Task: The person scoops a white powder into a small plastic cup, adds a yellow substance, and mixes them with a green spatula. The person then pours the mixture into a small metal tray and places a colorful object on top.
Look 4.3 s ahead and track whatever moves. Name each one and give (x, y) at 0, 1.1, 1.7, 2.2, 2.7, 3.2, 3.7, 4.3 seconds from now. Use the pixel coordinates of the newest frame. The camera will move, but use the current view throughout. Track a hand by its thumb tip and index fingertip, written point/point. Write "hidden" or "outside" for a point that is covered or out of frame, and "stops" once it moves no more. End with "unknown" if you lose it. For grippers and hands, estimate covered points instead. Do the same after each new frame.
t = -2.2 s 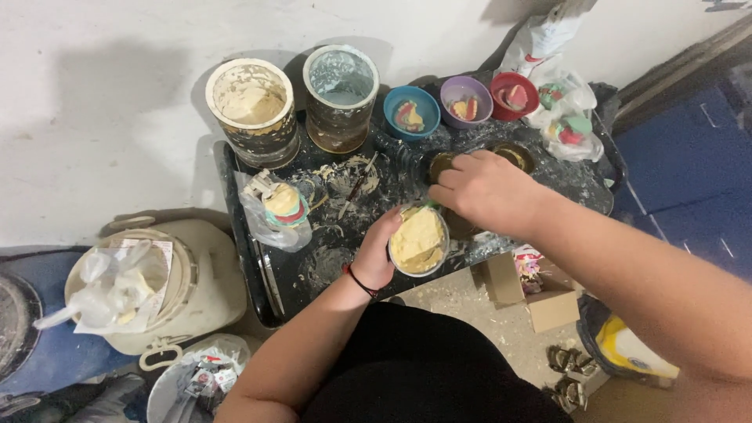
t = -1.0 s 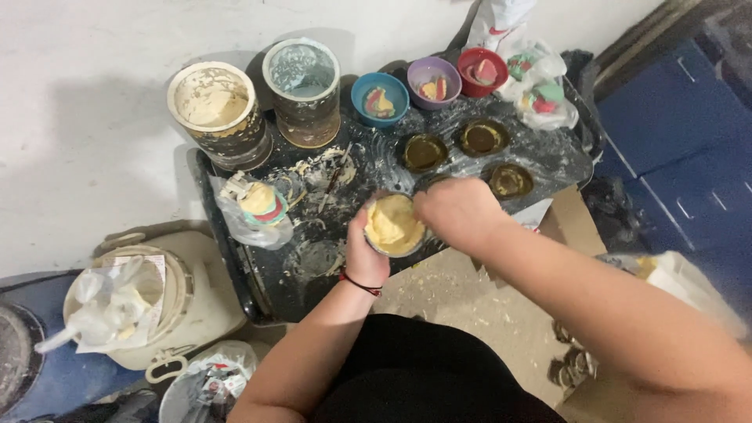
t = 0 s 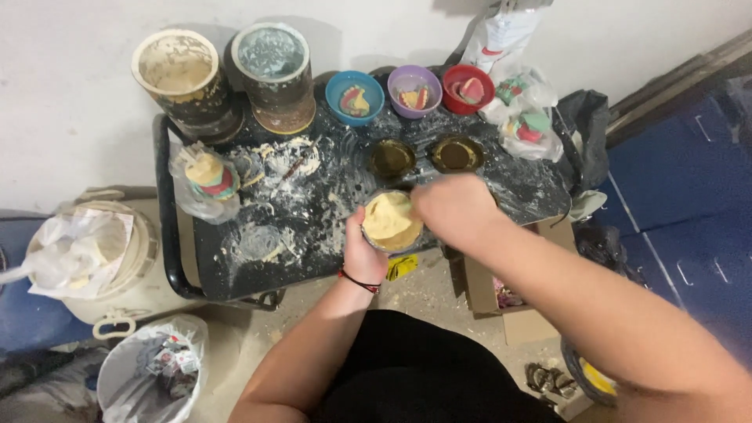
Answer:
small clear plastic mixing cup: (391, 221) (361, 209) (359, 208) (373, 205) (376, 198) (363, 198) (360, 204) (379, 218)
green spatula: hidden hidden hidden hidden (415, 192) (440, 198) (427, 211) (394, 180)
left hand: (363, 202)/(387, 196) (334, 188)/(355, 182) (338, 184)/(361, 181) (346, 181)/(368, 179) (338, 174)/(367, 167) (329, 178)/(358, 173) (326, 180)/(346, 178) (365, 198)/(374, 182)
right hand: (432, 200)/(433, 214) (388, 224)/(386, 233) (393, 219)/(390, 232) (403, 188)/(411, 200) (423, 196)/(421, 181) (462, 204)/(452, 195) (443, 209)/(445, 223) (409, 168)/(412, 170)

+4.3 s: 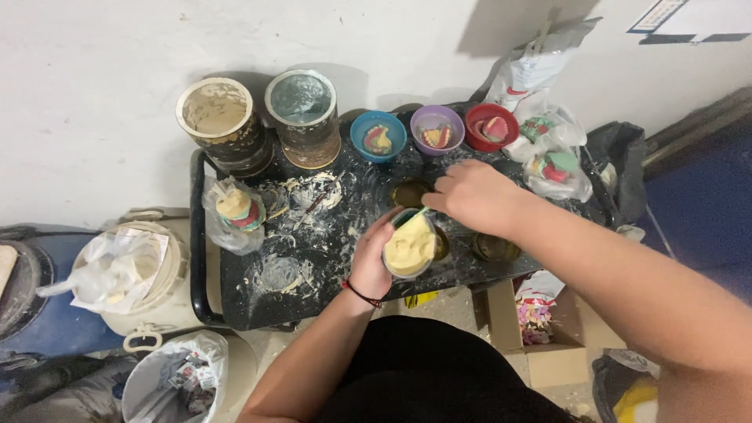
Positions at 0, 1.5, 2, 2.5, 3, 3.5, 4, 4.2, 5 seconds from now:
small clear plastic mixing cup: (409, 244) (403, 239) (407, 240) (405, 236) (405, 233) (403, 232) (409, 234) (409, 237) (396, 226)
green spatula: (425, 210) hidden hidden hidden hidden hidden hidden hidden (431, 233)
left hand: (396, 225)/(405, 209) (370, 218)/(398, 213) (378, 216)/(402, 214) (379, 212)/(400, 211) (378, 209)/(398, 208) (376, 208)/(398, 208) (377, 210)/(403, 210) (382, 212)/(402, 211) (364, 206)/(388, 204)
right hand: (441, 199)/(444, 201) (435, 230)/(440, 236) (434, 228)/(436, 241) (436, 244)/(440, 254) (439, 247)/(442, 259) (444, 242)/(446, 253) (444, 220)/(447, 229) (432, 234)/(440, 244) (441, 231)/(450, 239)

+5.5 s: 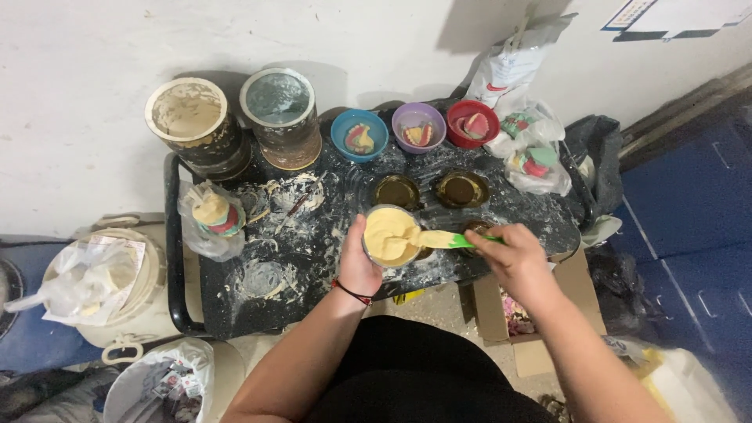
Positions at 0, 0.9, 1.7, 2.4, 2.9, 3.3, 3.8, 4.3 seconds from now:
small clear plastic mixing cup: (390, 236) (409, 258) (386, 237) (359, 230) (357, 231) (381, 232) (379, 229) (349, 229)
green spatula: (459, 241) (388, 240) (411, 248) (439, 236) (432, 246) (404, 233) (400, 254) (428, 249)
left hand: (362, 213)/(386, 212) (380, 221)/(408, 221) (365, 222)/(365, 206) (321, 220)/(349, 211) (324, 217)/(344, 211) (362, 217)/(365, 203) (342, 213)/(363, 199) (304, 218)/(332, 209)
right hand: (480, 250)/(469, 238) (408, 230)/(400, 228) (419, 256)/(428, 255) (445, 242)/(451, 249) (438, 255)/(436, 243) (417, 239)/(415, 236) (405, 261)/(403, 271) (433, 258)/(430, 247)

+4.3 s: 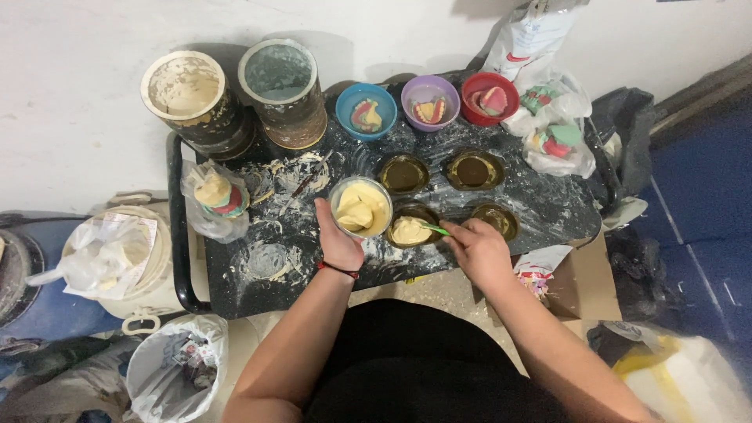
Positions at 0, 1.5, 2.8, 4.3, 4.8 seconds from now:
small clear plastic mixing cup: (360, 208) (390, 210) (351, 208) (387, 214) (409, 229)
green spatula: (441, 230) (401, 246) (433, 223) (424, 223) (421, 205)
left hand: (313, 196)/(342, 187) (357, 198)/(373, 178) (307, 197)/(329, 182) (364, 186)/(380, 180) (407, 199)/(409, 197)
right hand: (446, 239)/(443, 228) (408, 251)/(402, 259) (442, 230)/(425, 224) (434, 228)/(430, 221) (427, 197)/(413, 189)

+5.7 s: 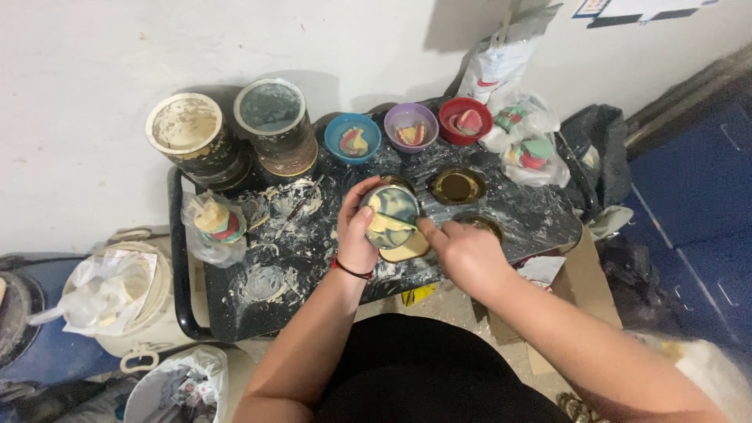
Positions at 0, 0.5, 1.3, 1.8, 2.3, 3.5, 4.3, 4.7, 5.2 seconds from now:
small clear plastic mixing cup: (390, 216) (393, 211) (392, 207) (396, 207) (377, 206) (345, 225) (358, 230) (349, 241) (328, 244)
green spatula: (412, 226) (406, 216) (409, 214) (429, 198) (393, 249) (422, 226) (401, 231) (381, 239) (363, 239)
left hand: (373, 209)/(377, 180) (366, 201)/(382, 178) (372, 200)/(370, 185) (389, 203)/(382, 181) (340, 213)/(360, 184) (316, 220)/(328, 211) (330, 214)/(356, 215) (332, 221)/(344, 221) (315, 237)/(324, 227)
right hand: (437, 240)/(429, 230) (427, 232)/(416, 218) (424, 234)/(411, 219) (438, 208)/(430, 196) (400, 259)/(387, 256) (434, 237)/(427, 227) (420, 241)/(404, 229) (401, 243)/(396, 239) (383, 251)/(375, 254)

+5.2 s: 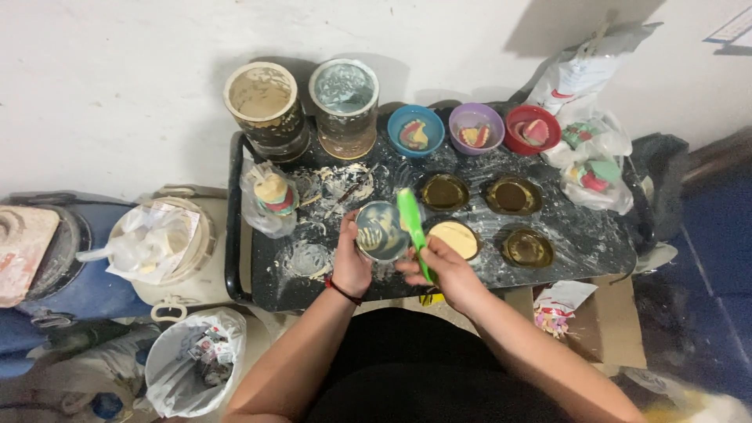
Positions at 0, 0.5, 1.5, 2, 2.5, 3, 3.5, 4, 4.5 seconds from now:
small clear plastic mixing cup: (380, 231) (358, 210) (373, 184) stops
green spatula: (416, 233) (375, 204) (372, 181) stops
yellow, pink and green dental model: (414, 134) (414, 134) (421, 117) (425, 109) (441, 94) (460, 97) (580, 259) (560, 321) (459, 224)
left hand: (354, 222)/(364, 214) (355, 231)/(344, 216) (332, 272)/(336, 263) (321, 283)/(328, 275) (324, 285)/(332, 279) (337, 287)/(344, 280) (350, 284)/(362, 283) (381, 298)/(390, 295) (418, 289)/(421, 285)
right hand: (421, 247)/(411, 248) (392, 215)/(388, 200) (431, 124)/(430, 129) (435, 116)/(427, 95) (444, 115)/(451, 100) (460, 113)/(452, 110) (580, 275)/(595, 263) (551, 334)/(571, 325) (460, 225)/(457, 213)

